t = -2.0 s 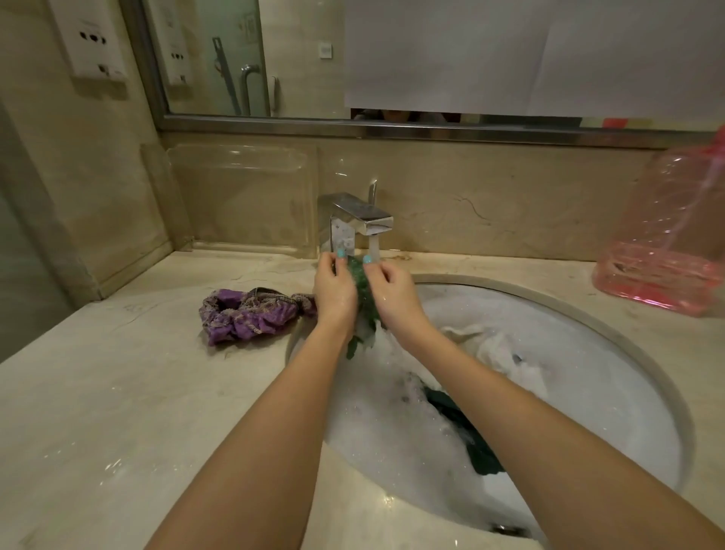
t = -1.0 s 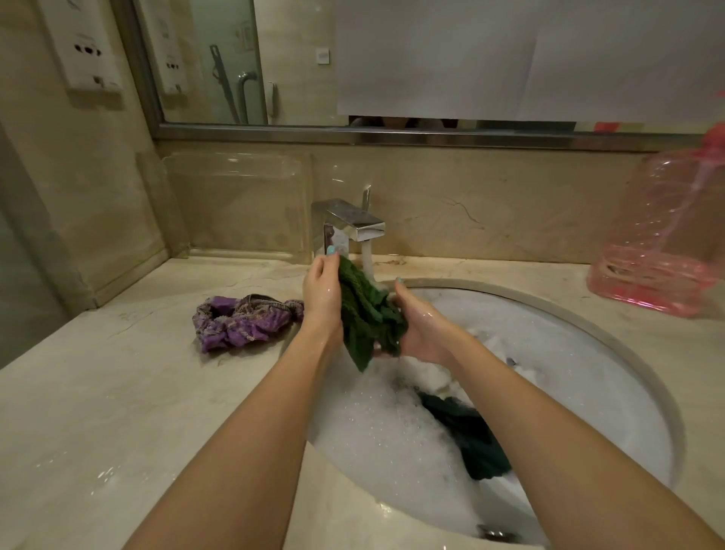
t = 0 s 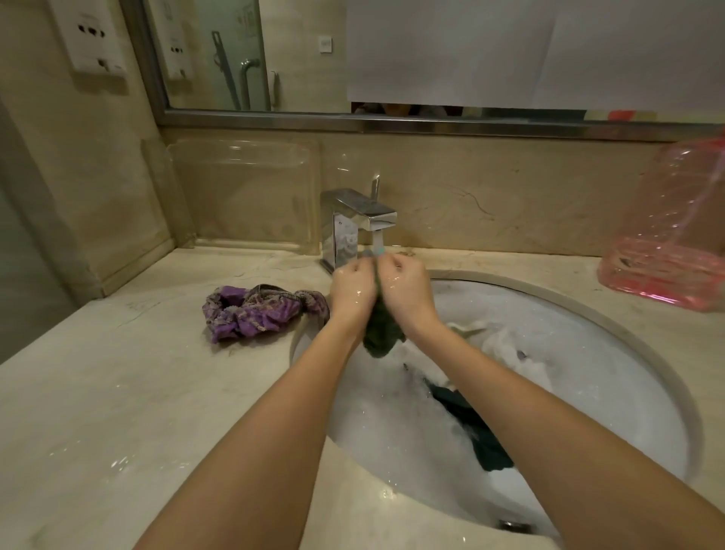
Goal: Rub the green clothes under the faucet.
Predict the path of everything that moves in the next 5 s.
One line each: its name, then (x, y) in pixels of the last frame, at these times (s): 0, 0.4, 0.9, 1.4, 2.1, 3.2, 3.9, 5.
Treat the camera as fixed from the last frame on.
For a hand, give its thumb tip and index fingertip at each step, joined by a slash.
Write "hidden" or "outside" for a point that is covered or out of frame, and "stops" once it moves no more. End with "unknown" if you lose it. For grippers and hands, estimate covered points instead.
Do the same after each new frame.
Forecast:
olive green cloth: (382, 324) (405, 297) (386, 298) (389, 287) (379, 286) (380, 286) (392, 290) (404, 333)
left hand: (372, 256)/(388, 263) (392, 271)/(379, 281) (381, 256)/(381, 262) (383, 254)/(375, 253) (370, 246)/(385, 270) (350, 255)/(361, 267) (379, 265)/(379, 254) (392, 247)/(407, 279)
right hand: (382, 250)/(368, 273) (410, 242)/(400, 261) (395, 255)/(377, 272) (389, 257)/(383, 258) (386, 246)/(374, 275) (391, 260)/(381, 263) (413, 246)/(404, 250) (404, 240)/(385, 259)

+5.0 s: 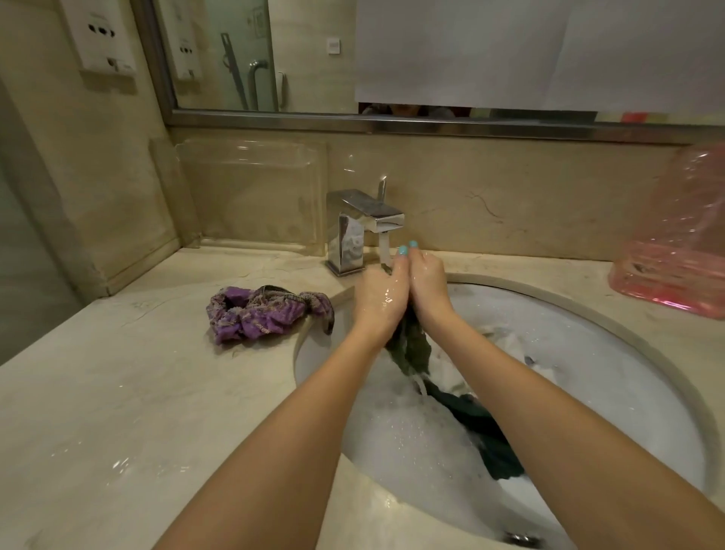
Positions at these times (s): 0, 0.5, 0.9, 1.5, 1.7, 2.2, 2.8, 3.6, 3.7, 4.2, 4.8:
olive green cloth: (409, 337) (394, 306) (399, 293) (383, 299) (392, 298) (404, 320) (293, 259) (254, 290) stops
dark teal-green cloth: (481, 429) (481, 429) (481, 429) (481, 429) (481, 429) (481, 429) (481, 429) (481, 429) (481, 429) (459, 342) (373, 310)
left hand: (398, 249)/(413, 282) (382, 249)/(389, 255) (383, 253)/(379, 253) (385, 256)/(391, 263) (387, 254)/(399, 262) (390, 242)/(401, 265) (250, 208)/(253, 223) (453, 360)/(446, 342) (457, 387)/(454, 371) (435, 278)/(429, 291) (357, 267)/(370, 268)
right hand: (410, 242)/(391, 261) (402, 257)/(371, 284) (406, 256)/(391, 265) (388, 252)/(373, 276) (403, 258)/(382, 272) (399, 252)/(386, 260) (307, 236)/(308, 227) (472, 396)/(471, 392) (482, 419)/(486, 415) (473, 293)/(473, 301) (386, 259)/(370, 261)

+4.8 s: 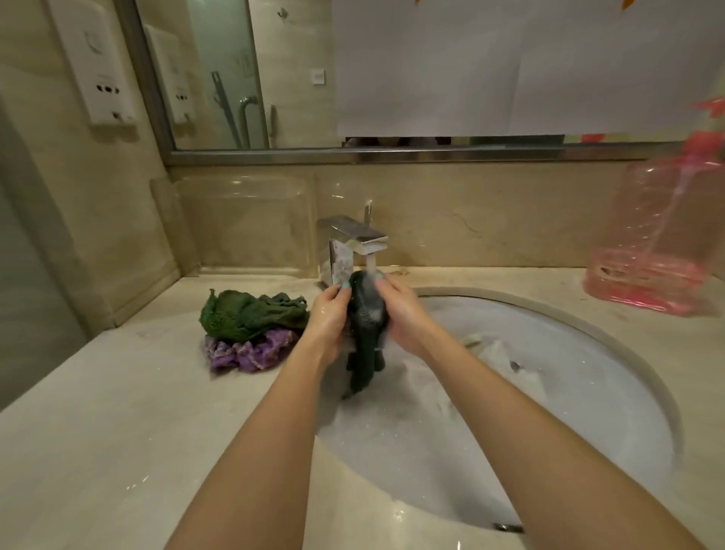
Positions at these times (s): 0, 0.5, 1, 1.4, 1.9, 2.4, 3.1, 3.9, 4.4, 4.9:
dark teal-green cloth: (366, 325) (394, 358) (382, 361) (403, 395) (405, 370) (381, 324) (398, 331) (388, 313) (405, 321) (398, 321)
left hand: (348, 286)/(360, 287) (384, 278)/(403, 291) (374, 312)/(374, 318) (395, 402)/(392, 391) (390, 337)/(388, 350) (354, 288)/(365, 291) (387, 281)/(400, 294) (365, 279)/(372, 283) (397, 280)/(412, 293) (385, 286)/(390, 298)
right hand: (374, 277)/(360, 280) (399, 267)/(385, 293) (398, 339)/(405, 337) (408, 403)/(409, 397) (424, 350)/(426, 359) (384, 279)/(374, 302) (401, 278)/(385, 289) (401, 289)/(398, 288) (402, 278)/(389, 284) (407, 274)/(398, 293)

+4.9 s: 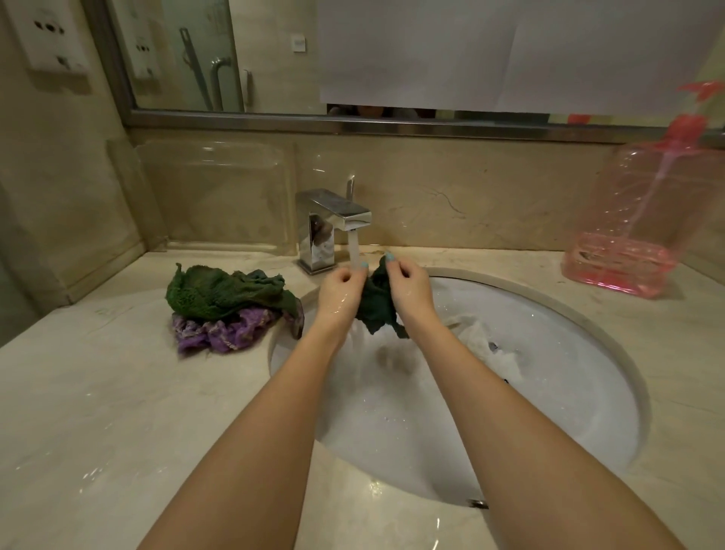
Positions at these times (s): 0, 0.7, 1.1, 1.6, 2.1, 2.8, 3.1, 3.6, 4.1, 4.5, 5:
dark teal-green cloth: (378, 302) (375, 314) (349, 313) (355, 320) (355, 326) (364, 353) (373, 325) (375, 327) (360, 343) (367, 335) (343, 322)
left hand: (366, 265)/(371, 277) (358, 263)/(356, 264) (335, 249)/(340, 253) (356, 250)/(357, 256) (346, 248)/(357, 252) (350, 268)/(369, 272) (347, 248)/(363, 254) (350, 260)/(355, 264) (353, 259)/(370, 271) (380, 268)/(370, 285) (337, 245)/(338, 260)
right hand: (390, 253)/(380, 273) (375, 268)/(369, 259) (357, 284)/(352, 283) (376, 265)/(372, 267) (358, 277)/(349, 282) (358, 264)/(340, 276) (370, 252)/(356, 279) (366, 269)/(356, 276) (366, 265)/(350, 282) (371, 254)/(360, 272) (343, 321)/(350, 309)

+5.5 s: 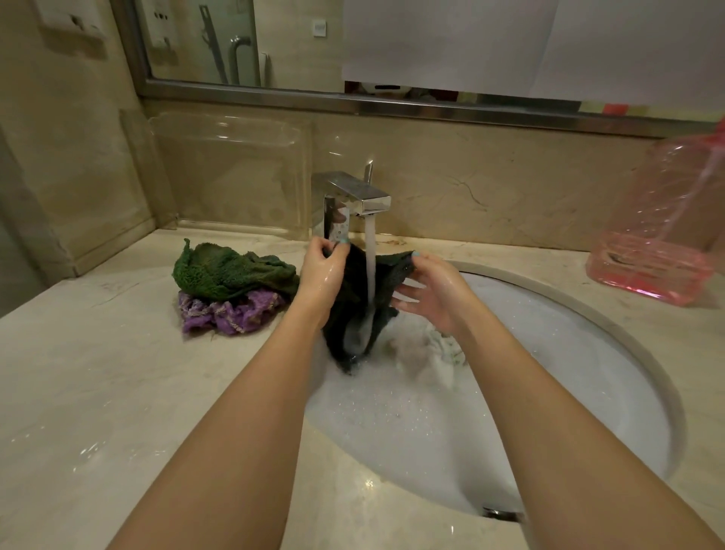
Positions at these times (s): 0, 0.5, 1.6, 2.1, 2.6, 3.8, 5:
dark teal-green cloth: (361, 302) (363, 312) (390, 300) (374, 296) (399, 310) (380, 315) (364, 274)
left hand: (346, 240)/(343, 248) (359, 255)/(371, 258) (393, 258)/(385, 261) (337, 222)/(344, 230) (402, 244)/(414, 268) (376, 258)/(390, 271) (361, 240)/(352, 225)
right hand: (405, 258)/(400, 262) (367, 247)/(358, 275) (396, 249)/(388, 256) (382, 274)/(368, 284) (396, 252)/(379, 263) (387, 247)/(374, 270) (386, 262)/(366, 269)

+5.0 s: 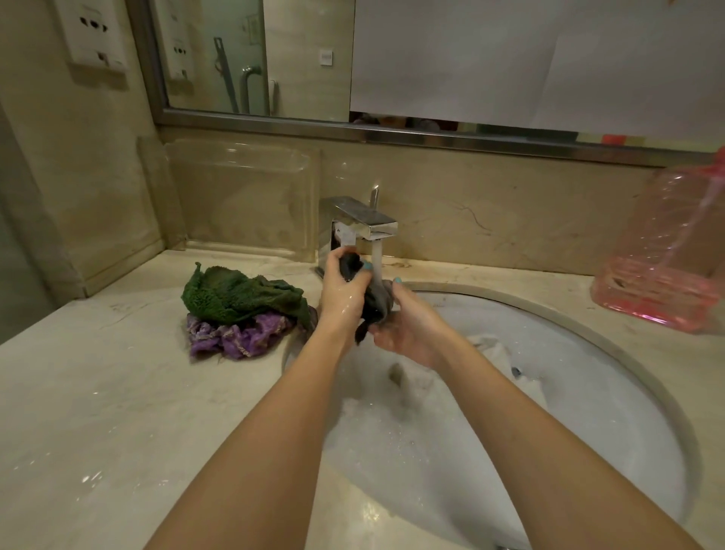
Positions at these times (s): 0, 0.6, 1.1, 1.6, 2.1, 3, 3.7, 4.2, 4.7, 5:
dark teal-green cloth: (370, 297) (396, 323) (389, 310) (394, 295) (387, 316) (382, 292) (389, 319) (384, 303) (359, 303) (227, 344)
left hand: (367, 264)/(359, 248) (386, 277)/(397, 289) (382, 264)/(395, 277) (359, 261)/(365, 262) (377, 269)/(396, 283) (349, 277)/(352, 272) (365, 258)/(382, 280) (369, 266)/(372, 261) (339, 259)/(338, 283) (212, 285)/(206, 298)
right hand: (392, 285)/(372, 292) (394, 265)/(380, 277) (402, 281)/(390, 297) (412, 271)/(409, 272) (391, 268)/(377, 286) (405, 262)/(386, 269) (381, 270)/(372, 284) (393, 266)/(377, 277) (348, 254)/(345, 286) (233, 311)/(234, 317)

